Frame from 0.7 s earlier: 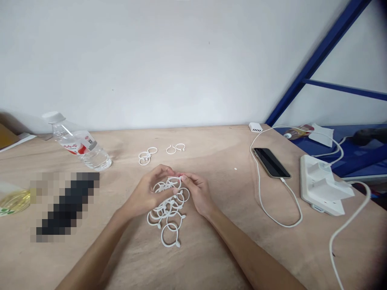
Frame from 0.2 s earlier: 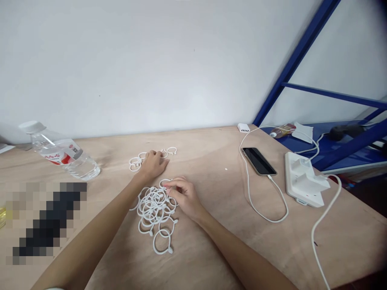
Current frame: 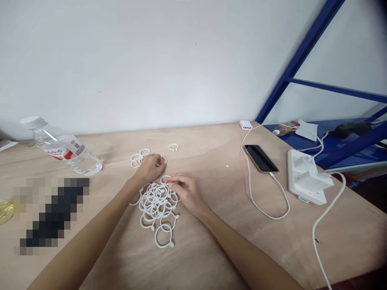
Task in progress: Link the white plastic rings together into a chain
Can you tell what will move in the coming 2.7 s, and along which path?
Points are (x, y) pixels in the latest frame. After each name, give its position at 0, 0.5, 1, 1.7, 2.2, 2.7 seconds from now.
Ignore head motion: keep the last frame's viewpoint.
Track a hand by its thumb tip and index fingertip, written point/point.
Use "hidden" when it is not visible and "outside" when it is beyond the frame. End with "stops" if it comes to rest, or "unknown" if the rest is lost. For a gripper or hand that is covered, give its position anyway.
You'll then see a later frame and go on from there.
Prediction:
white plastic ring: (163, 160) (164, 181) stops
left hand: (165, 163)/(161, 165) (161, 196)/(159, 187) (168, 192)/(164, 179) (168, 193)/(167, 183) (141, 170)/(137, 162) (139, 171)/(136, 168)
right hand: (169, 184)/(165, 182) (170, 180)/(166, 177) (171, 178)/(167, 181) (172, 178)/(173, 187) (167, 185)/(161, 187) (168, 184)/(164, 183)

